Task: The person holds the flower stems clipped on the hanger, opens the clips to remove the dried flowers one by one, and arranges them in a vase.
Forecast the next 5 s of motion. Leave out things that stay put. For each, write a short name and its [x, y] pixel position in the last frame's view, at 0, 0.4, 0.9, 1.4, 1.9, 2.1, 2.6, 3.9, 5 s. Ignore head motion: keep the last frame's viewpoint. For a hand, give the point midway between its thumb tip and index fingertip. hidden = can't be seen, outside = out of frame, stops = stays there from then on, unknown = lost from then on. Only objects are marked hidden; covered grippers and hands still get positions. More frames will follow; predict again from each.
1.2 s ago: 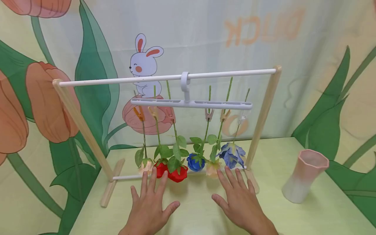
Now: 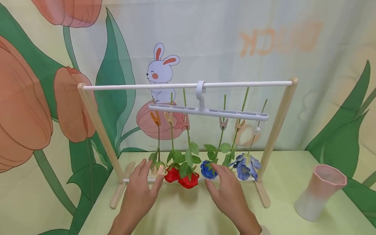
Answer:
peach rose: [159, 164] [159, 164] [159, 164] [161, 168] [159, 173] [158, 175] [154, 174] hidden [147, 175]
orange clothespin: [156, 118] [156, 118] [156, 118] [156, 118] [156, 118] [151, 123] [150, 126] [153, 130] [150, 127]
left hand: [160, 164] [150, 139] [160, 128] [163, 130] [160, 132] [158, 134] [156, 137] [155, 141] [157, 137]
right hand: [206, 167] [187, 152] [171, 138] [166, 131] [159, 125] [156, 123] [151, 121] [154, 123] [163, 128]

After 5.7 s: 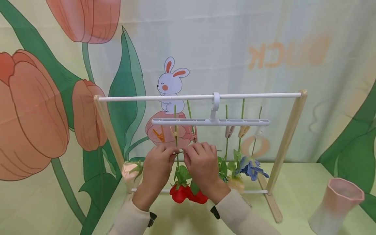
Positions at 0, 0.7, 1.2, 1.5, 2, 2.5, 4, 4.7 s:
peach rose: [134, 170] [138, 163] [148, 147] [156, 141] [200, 122] [240, 118] [367, 129] [336, 165]
left hand: [179, 151] [186, 153] [189, 158] [184, 155] [180, 145] stops
right hand: [185, 147] [189, 152] [197, 149] [202, 150] [230, 148] [261, 149] [341, 164] [306, 165]

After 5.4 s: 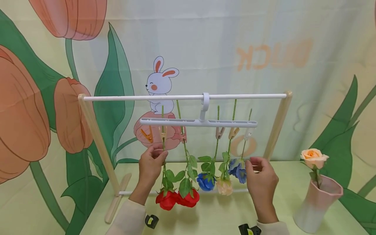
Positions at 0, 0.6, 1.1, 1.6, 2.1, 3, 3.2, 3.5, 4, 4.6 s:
red rose: [167, 195] [167, 195] [166, 196] [167, 198] [166, 199] [167, 200] [167, 201] [167, 203] [164, 205] [161, 208]
left hand: [168, 147] [168, 146] [167, 147] [167, 147] [165, 148] [165, 149] [165, 149] [166, 150] [165, 151] [166, 156]
right hand: [245, 157] [219, 150] [197, 141] [173, 135] [165, 131] [165, 130] [165, 130] [165, 130] stops

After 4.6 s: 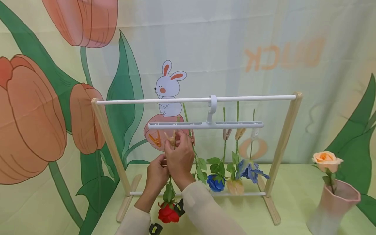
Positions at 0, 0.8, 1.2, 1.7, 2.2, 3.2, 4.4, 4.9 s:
red rose: [169, 208] [162, 211] [160, 212] [157, 212] [158, 212] [132, 193] [133, 169] [145, 142]
pale yellow clothespin: [171, 138] [172, 143] [175, 145] [185, 126] stops
left hand: [174, 158] [175, 166] [174, 169] [174, 170] [173, 173] [177, 164] [190, 161] [193, 159]
right hand: [172, 134] [176, 141] [182, 142] [191, 145] [191, 144] [198, 151] [194, 159] [202, 155]

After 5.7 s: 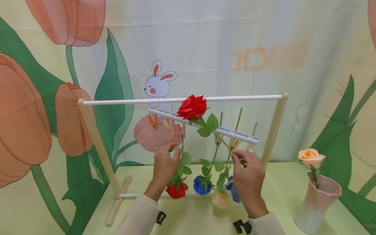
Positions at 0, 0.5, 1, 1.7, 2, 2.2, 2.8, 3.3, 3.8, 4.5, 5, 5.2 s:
red rose: [195, 111] [252, 101] [307, 93] [332, 154] [334, 149] stops
red rose: [177, 185] [181, 187] [182, 189] [179, 191] [178, 192] [177, 193] [175, 195] [174, 196] stops
pink clothespin: [182, 131] [182, 131] [182, 131] [182, 131] [182, 131] [182, 131] [182, 131] [182, 131] [182, 131] [182, 131] [176, 136] [178, 135]
right hand: [231, 151] [269, 150] [303, 148] [323, 162] [310, 160] [292, 159] [248, 150] [227, 146] [207, 141] [184, 135] [179, 133] [179, 133]

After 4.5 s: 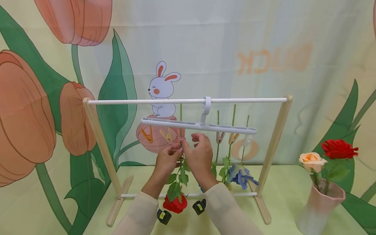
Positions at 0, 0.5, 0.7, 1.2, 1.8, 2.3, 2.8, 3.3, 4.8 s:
red rose: [175, 198] [176, 199] [177, 199] [178, 200] [173, 205] [165, 206] [160, 209] [156, 206] [134, 175]
left hand: [184, 145] [184, 147] [185, 147] [184, 147] [184, 150] [183, 157] [183, 165] [183, 165] [186, 166]
right hand: [188, 136] [182, 134] [182, 133] [182, 133] [182, 133] [182, 133] [183, 135] [185, 139] [191, 165]

